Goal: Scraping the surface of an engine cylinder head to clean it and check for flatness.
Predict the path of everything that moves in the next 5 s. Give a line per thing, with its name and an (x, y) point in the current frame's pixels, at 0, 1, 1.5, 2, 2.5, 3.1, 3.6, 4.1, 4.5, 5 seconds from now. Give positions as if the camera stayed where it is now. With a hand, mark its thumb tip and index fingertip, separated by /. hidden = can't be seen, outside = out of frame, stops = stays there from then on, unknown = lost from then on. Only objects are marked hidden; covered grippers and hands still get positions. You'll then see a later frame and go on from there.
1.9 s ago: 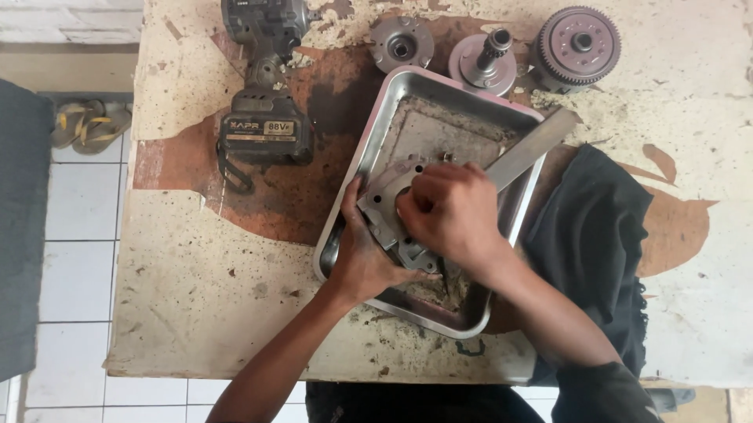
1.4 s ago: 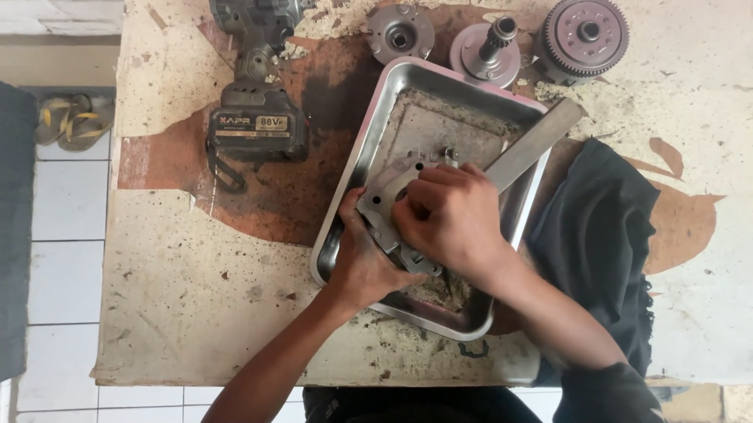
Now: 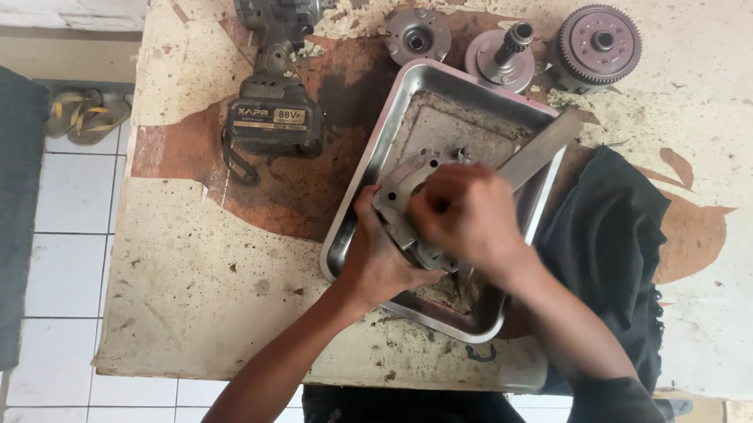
long flat metal file: (514, 172) (528, 166) (549, 155) (555, 150) (559, 154) (539, 169) (526, 177) (516, 181) (523, 175) (516, 180)
right hand: (422, 198)/(443, 214) (429, 179)/(454, 196) (454, 163)/(482, 182) (455, 164)/(483, 181) (452, 159)/(478, 177) (434, 186)/(456, 208) (423, 198)/(445, 215) (421, 197)/(444, 218) (425, 195)/(448, 212) (424, 194)/(441, 214)

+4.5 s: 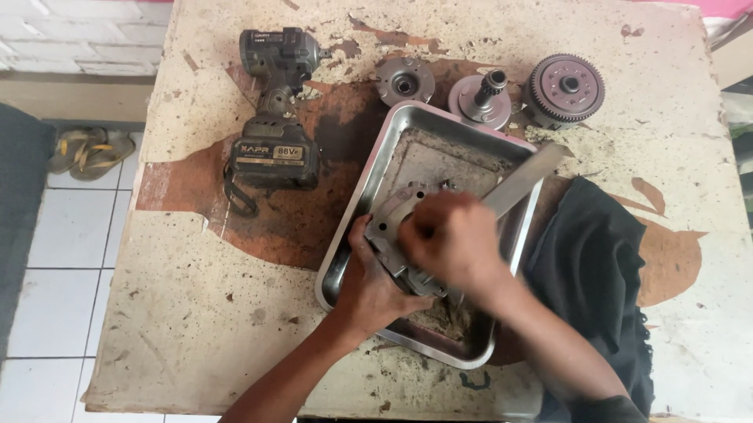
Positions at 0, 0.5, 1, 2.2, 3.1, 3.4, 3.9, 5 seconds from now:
long flat metal file: (494, 206) (488, 210) (480, 214) (518, 191) (517, 186) (487, 205) (485, 205) (510, 198)
right hand: (408, 226)/(429, 241) (407, 224)/(422, 242) (399, 233)/(415, 246) (440, 192)/(462, 206) (443, 194)/(465, 208) (406, 228)/(429, 239) (403, 226)/(426, 239) (425, 208)/(448, 219)

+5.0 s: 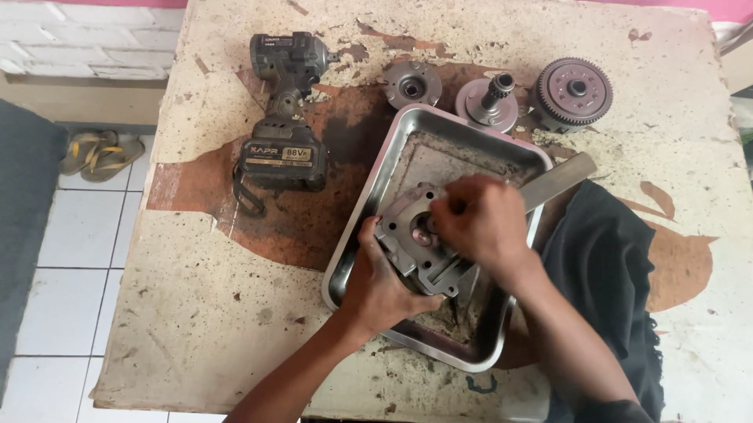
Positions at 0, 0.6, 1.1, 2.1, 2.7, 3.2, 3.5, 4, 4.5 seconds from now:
long flat metal file: (521, 199) (536, 195) (535, 193) (549, 200) (541, 211) (519, 216) (525, 211) (522, 205) (506, 199)
left hand: (441, 295)/(380, 217) (445, 295)/(382, 214) (444, 297)/(383, 218) (446, 297)/(384, 217) (447, 298)/(386, 217) (456, 296)/(393, 217) (458, 296)/(393, 217) (450, 298)/(390, 217) (448, 298)/(384, 216)
right hand: (435, 207)/(458, 218) (452, 193)/(476, 207) (450, 197)/(475, 209) (455, 200)/(478, 213) (442, 215)/(459, 226) (432, 227)/(452, 243) (446, 213)/(467, 226) (446, 204)/(467, 239) (442, 264)/(449, 235)

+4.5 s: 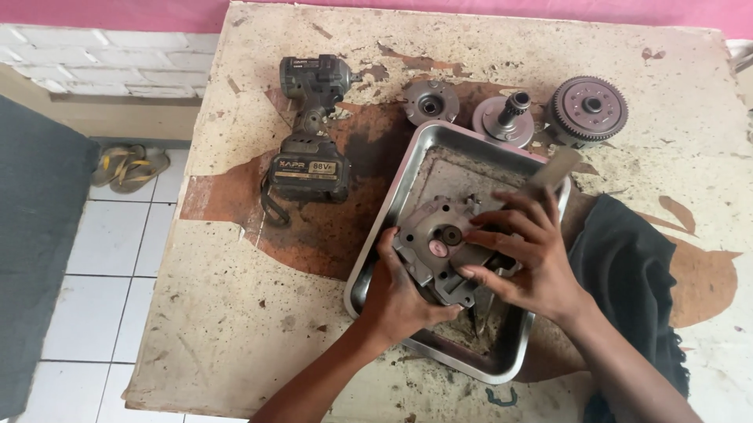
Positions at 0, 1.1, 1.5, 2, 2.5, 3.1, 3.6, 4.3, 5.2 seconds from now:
grey metal engine cylinder head: (442, 250) (445, 245) (440, 249) (449, 249) (444, 248) (453, 253) (452, 263) (448, 266) (442, 269)
long flat metal file: (519, 207) (539, 211) (528, 213) (554, 205) (531, 215) (550, 222) (568, 224) (554, 223) (534, 220)
left hand: (464, 304)/(403, 224) (458, 301)/(400, 224) (459, 302)/(398, 225) (462, 306)/(401, 226) (466, 306)/(406, 224) (464, 313)/(408, 225) (459, 327)/(407, 238) (468, 326)/(411, 239) (451, 329)/(402, 241)
right hand: (458, 268)/(464, 241) (468, 274)/(470, 227) (457, 278)/(459, 231) (477, 266)/(483, 220) (462, 281)/(462, 242) (487, 257)/(477, 243) (515, 242)/(520, 237) (497, 224)/(514, 243) (460, 249)/(478, 257)

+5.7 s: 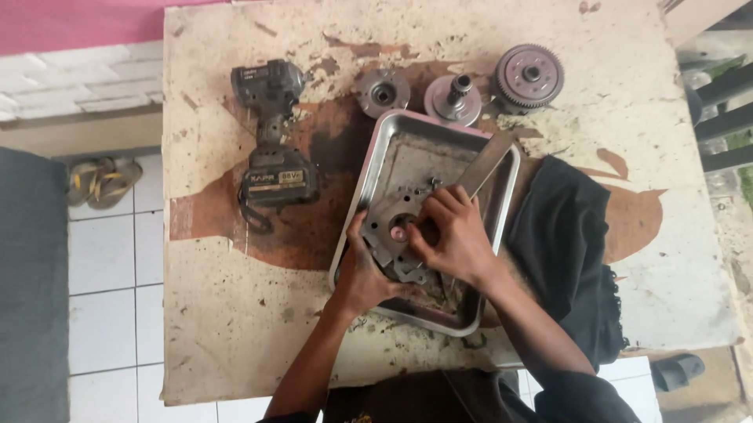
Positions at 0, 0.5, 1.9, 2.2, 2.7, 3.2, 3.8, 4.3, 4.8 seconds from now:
long flat metal file: (461, 189) (479, 186) (485, 196) (469, 210) (465, 212) (468, 199) (486, 190) (484, 188) (483, 195)
left hand: (423, 279)/(365, 205) (418, 279)/(372, 214) (417, 286)/(369, 221) (415, 286)/(368, 220) (419, 287)/(369, 220) (421, 287)/(370, 222) (420, 285)/(370, 218) stops
right hand: (408, 226)/(426, 226) (428, 202)/(440, 211) (443, 201)/(455, 214) (424, 217)/(435, 230) (419, 223)/(432, 236) (427, 214)/(442, 225) (444, 197)/(460, 209) (437, 199)/(452, 212) (426, 211)/(440, 226)

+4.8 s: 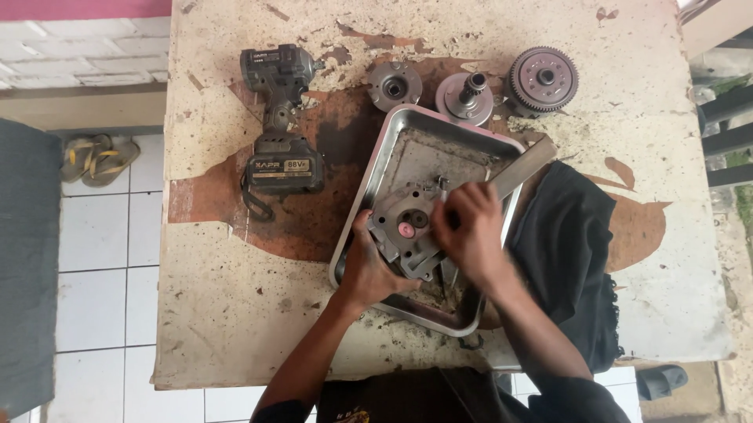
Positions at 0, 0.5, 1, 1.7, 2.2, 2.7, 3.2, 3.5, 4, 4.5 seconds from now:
grey metal engine cylinder head: (412, 230) (412, 229) (412, 227) (415, 227) (416, 228) (416, 229) (418, 230) (418, 231) (424, 245) (438, 256)
long flat metal file: (494, 190) (481, 194) (483, 190) (506, 184) (502, 185) (501, 187) (502, 184) (472, 205) (531, 181) (540, 174)
left hand: (423, 273)/(373, 205) (421, 275)/(371, 206) (419, 275)/(371, 204) (423, 277)/(374, 207) (425, 277)/(375, 206) (429, 277)/(377, 205) (425, 279)/(376, 208) (428, 278)/(380, 208) (424, 288)/(377, 220) (438, 291)/(412, 230)
right hand: (434, 204)/(447, 221) (420, 205)/(436, 220) (430, 196)/(443, 211) (457, 178)/(470, 194) (455, 182)/(468, 197) (443, 192)/(454, 206) (441, 190)/(452, 205) (425, 206)/(440, 219) (491, 171)/(500, 185) (486, 171)/(494, 185)

